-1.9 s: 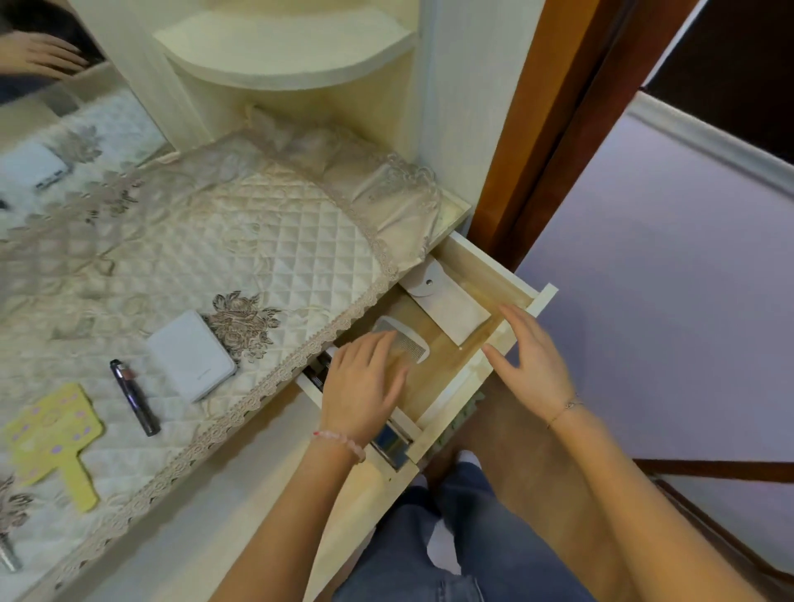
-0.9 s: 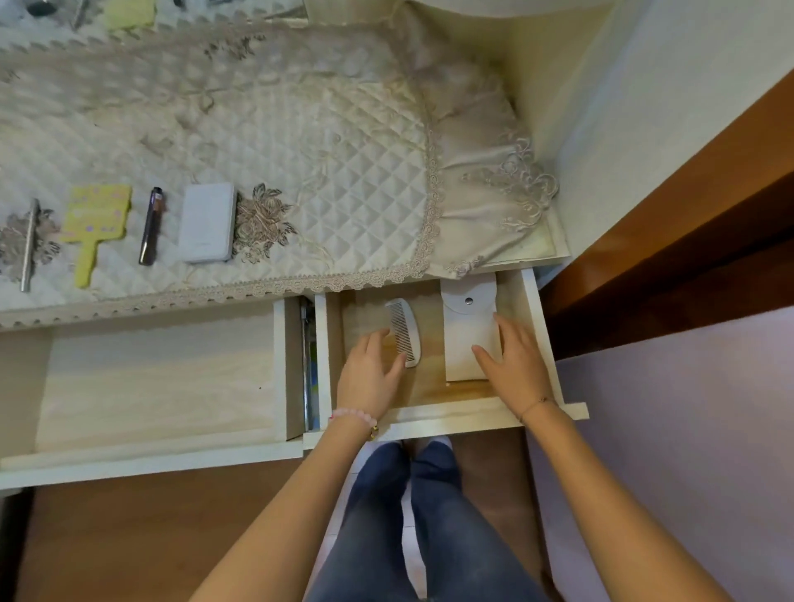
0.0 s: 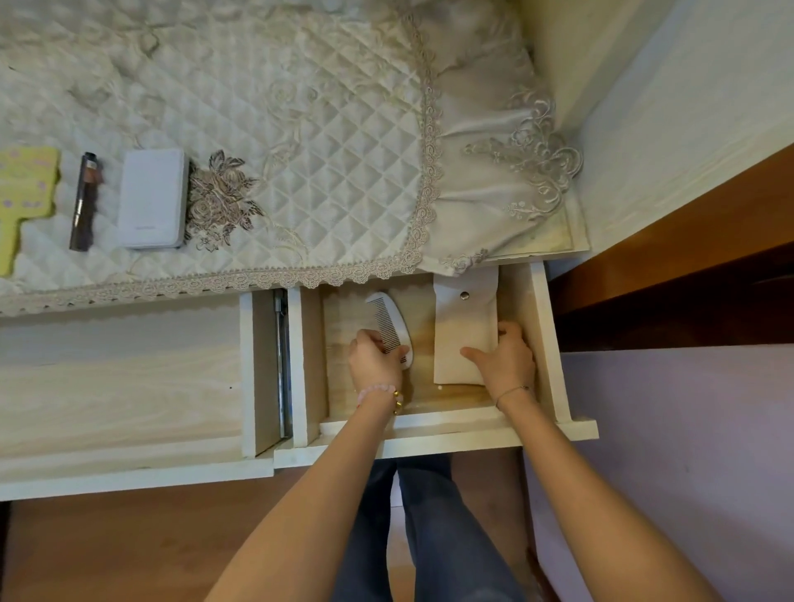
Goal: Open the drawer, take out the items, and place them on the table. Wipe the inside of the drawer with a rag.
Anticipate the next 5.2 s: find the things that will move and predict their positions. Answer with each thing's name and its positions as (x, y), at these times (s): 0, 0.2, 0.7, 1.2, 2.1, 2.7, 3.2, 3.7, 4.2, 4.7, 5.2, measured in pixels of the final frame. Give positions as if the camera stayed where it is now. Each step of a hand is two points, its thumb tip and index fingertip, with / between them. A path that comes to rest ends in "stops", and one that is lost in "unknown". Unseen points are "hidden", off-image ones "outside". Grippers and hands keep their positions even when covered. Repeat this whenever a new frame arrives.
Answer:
white comb: (391, 326) (394, 334) (371, 345) (322, 333) (284, 195) (276, 189) (276, 189) (276, 189) (276, 189) hidden hidden
cream snap pouch: (465, 326) (463, 329) (457, 338) (434, 367) (363, 171) (360, 166) (360, 166) (360, 166) (360, 166) hidden hidden
left hand: (406, 347)/(382, 338) (402, 354)/(388, 344) (374, 368)/(362, 354) (321, 355)/(309, 340) (267, 223)/(267, 201) (251, 204)/(248, 183) (250, 296)/(226, 254) (143, 420)/(116, 357) outside outside unknown
right hand: (461, 347)/(492, 327) (464, 350)/(485, 340) (473, 360)/(480, 346) (455, 388)/(467, 374) (388, 202)/(398, 185) (393, 196)/(410, 160) (361, 279)/(382, 225) (277, 386)/(290, 307) (121, 555)/(87, 452) outside unknown

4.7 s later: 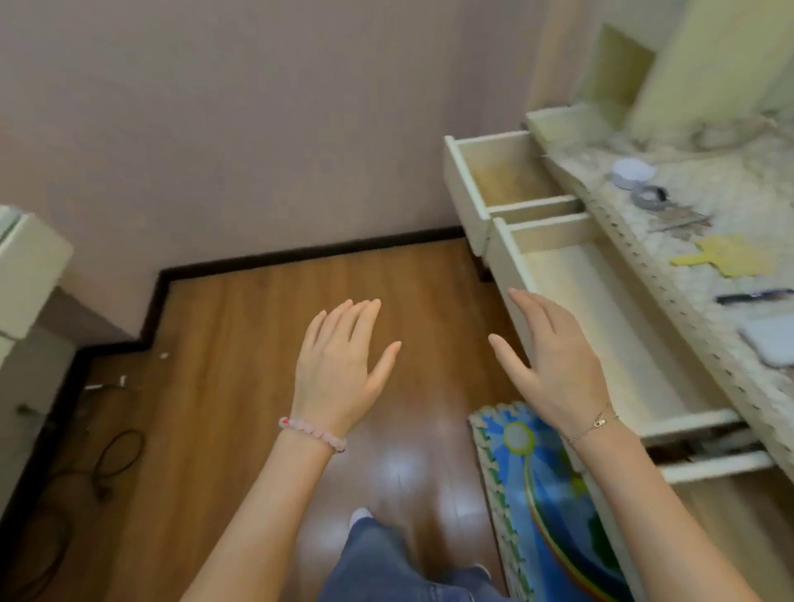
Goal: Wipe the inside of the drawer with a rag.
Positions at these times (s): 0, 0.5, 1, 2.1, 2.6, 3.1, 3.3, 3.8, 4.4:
left hand: (391, 341)/(372, 306) (71, 324)/(38, 298) outside outside outside outside outside outside outside
right hand: (495, 335)/(512, 294) (183, 263)/(187, 216) (41, 193)/(32, 162) outside outside outside outside outside outside

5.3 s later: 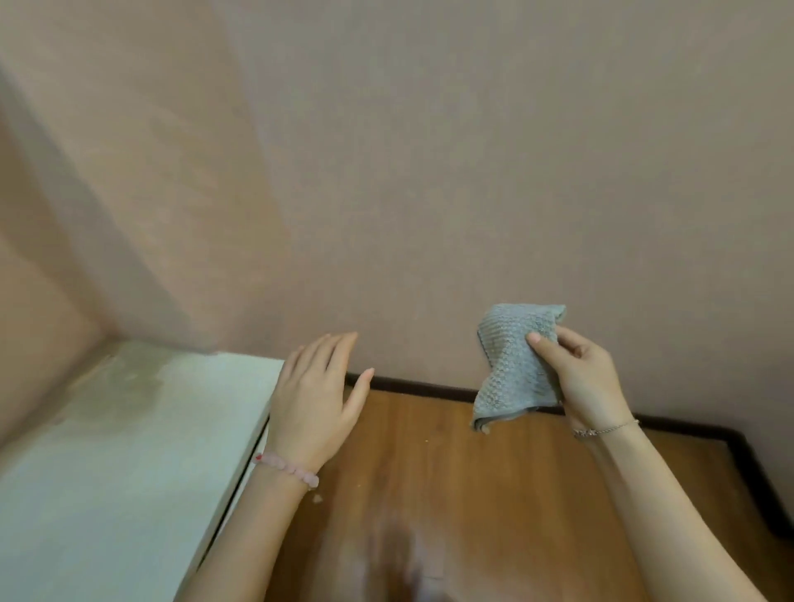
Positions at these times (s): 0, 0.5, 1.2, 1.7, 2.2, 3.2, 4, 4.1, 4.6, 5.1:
gray rag: (517, 362) outside outside outside outside outside outside outside outside outside
left hand: (366, 368)/(350, 342) (674, 368)/(650, 340) outside outside outside outside outside outside outside outside
right hand: (527, 335)/(522, 329) outside outside outside outside outside outside outside outside outside

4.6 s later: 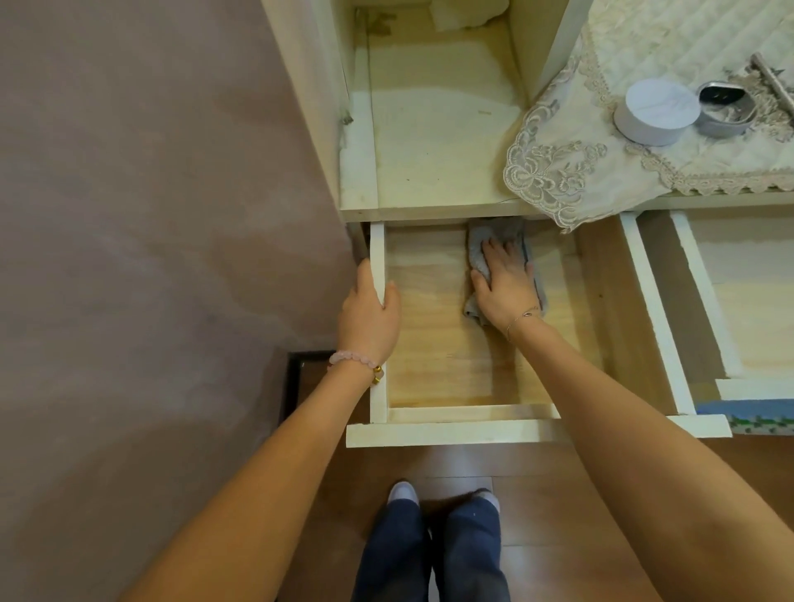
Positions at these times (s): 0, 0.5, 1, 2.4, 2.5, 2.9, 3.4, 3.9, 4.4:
gray rag: (500, 264) (435, 268) (455, 265) (495, 318) (539, 312) (545, 335) (436, 354) (512, 356) (541, 339)
right hand: (475, 268)/(485, 238) (412, 276)/(407, 245) (444, 272)/(434, 240) (494, 330)/(477, 300) (535, 324)/(520, 293) (536, 361)/(517, 325) (428, 383)/(397, 372) (533, 383)/(499, 380) (558, 364)/(514, 333)

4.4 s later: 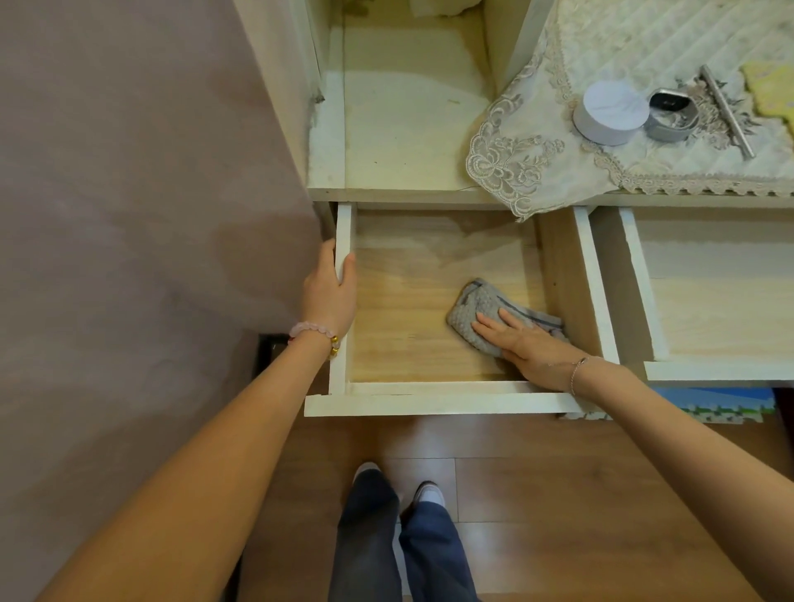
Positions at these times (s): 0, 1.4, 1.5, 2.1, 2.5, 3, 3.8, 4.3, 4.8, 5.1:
gray rag: (498, 323) (504, 303) (522, 308) (753, 371) outside outside (742, 303) (698, 278) (691, 290) (678, 280)
wide cream drawer: (717, 292) (717, 292) (717, 292) (717, 292) (717, 292) (717, 292) (717, 292) (749, 316) (754, 323) (764, 320)
left hand: (348, 254)/(342, 238) (346, 276)/(336, 256) (345, 288)/(327, 258) (532, 374)/(515, 328) (707, 342)/(669, 309) (659, 264)/(603, 248) (633, 263)/(612, 275) (636, 285)/(632, 295) (643, 283)/(619, 279) (642, 248)/(611, 235)
right hand: (512, 347)/(473, 317) (516, 288)/(503, 282) (538, 293)/(521, 286) outside/(758, 337) outside outside (754, 293)/(732, 284) (696, 269)/(680, 252) (673, 290)/(662, 261) (668, 267)/(653, 247)

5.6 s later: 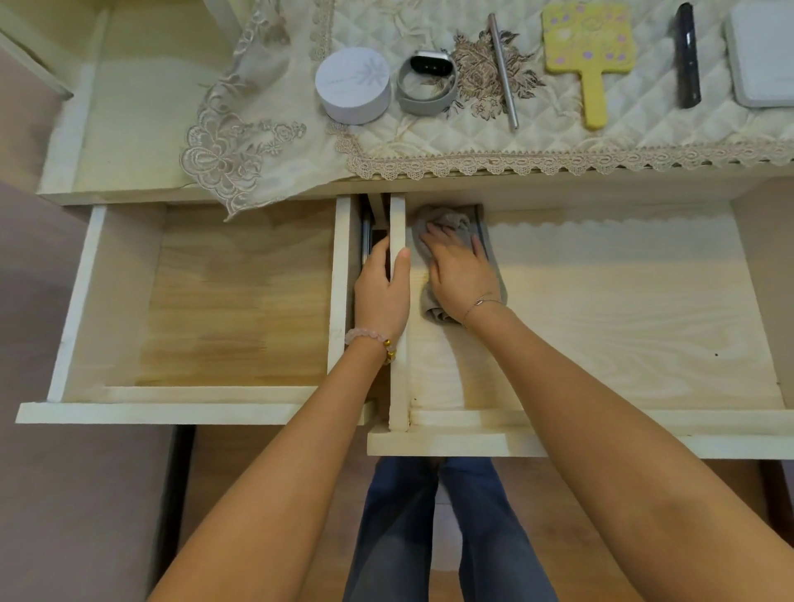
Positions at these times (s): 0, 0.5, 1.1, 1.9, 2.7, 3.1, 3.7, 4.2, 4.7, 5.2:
gray rag: (457, 261) (569, 263) (704, 268) (459, 318) (668, 312) (707, 339) (486, 343) (470, 365) (647, 357) (714, 342)
left hand: (402, 247)/(394, 233) (401, 258)/(406, 251) (401, 261)/(401, 257) (401, 264)/(399, 252) (403, 266)/(396, 251) (402, 265)/(394, 249) (402, 266)/(396, 254) (404, 265)/(402, 260) (403, 309)/(401, 331) (400, 315)/(399, 341)
right hand: (433, 257)/(422, 227) (554, 260)/(546, 227) (691, 259)/(689, 227) (433, 324)/(411, 293) (650, 313)/(641, 279) (673, 336)/(676, 298) (470, 360)/(439, 328) (473, 391)/(437, 383) (646, 384)/(606, 373) (690, 359)/(658, 325)

